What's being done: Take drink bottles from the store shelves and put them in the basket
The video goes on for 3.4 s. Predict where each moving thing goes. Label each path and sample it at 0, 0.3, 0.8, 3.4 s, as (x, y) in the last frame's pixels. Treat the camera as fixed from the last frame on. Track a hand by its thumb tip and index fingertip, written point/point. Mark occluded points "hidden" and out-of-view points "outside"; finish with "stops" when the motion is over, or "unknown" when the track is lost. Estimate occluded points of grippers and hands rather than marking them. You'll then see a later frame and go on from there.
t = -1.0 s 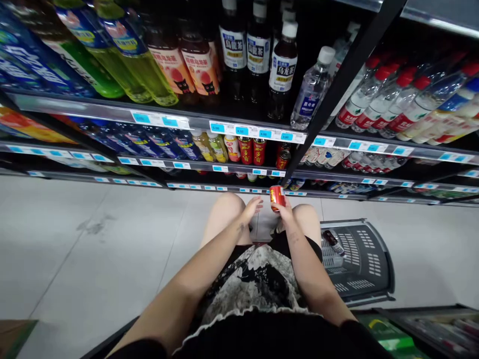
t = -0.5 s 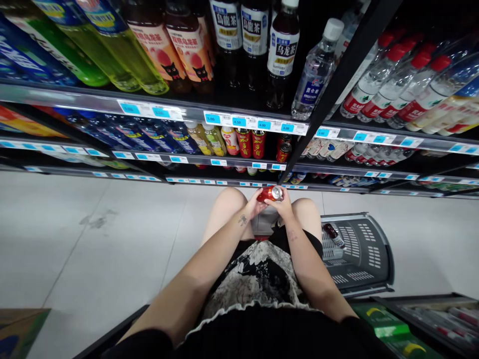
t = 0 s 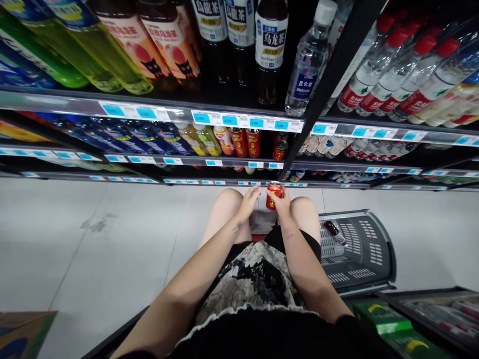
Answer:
red drink can: (275, 196) (271, 190) (269, 154) hidden
left hand: (263, 189)/(264, 188) (276, 197)/(274, 182) (273, 162)/(272, 145) (275, 138)/(281, 129)
right hand: (268, 191)/(277, 186) (263, 197)/(271, 183) (271, 189)/(271, 183) (254, 196)/(253, 192)

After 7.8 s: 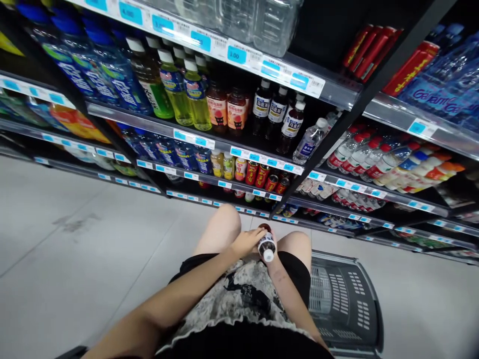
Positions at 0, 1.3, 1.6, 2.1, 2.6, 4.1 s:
oolong tea bottle with white cap: (266, 243) (262, 221) (261, 223) (268, 123) (262, 124) (256, 119)
left hand: (259, 249)/(267, 233) (261, 212)/(257, 195) (263, 209)/(255, 200) (275, 122)/(268, 104) (271, 105)/(266, 101) (260, 98)/(262, 89)

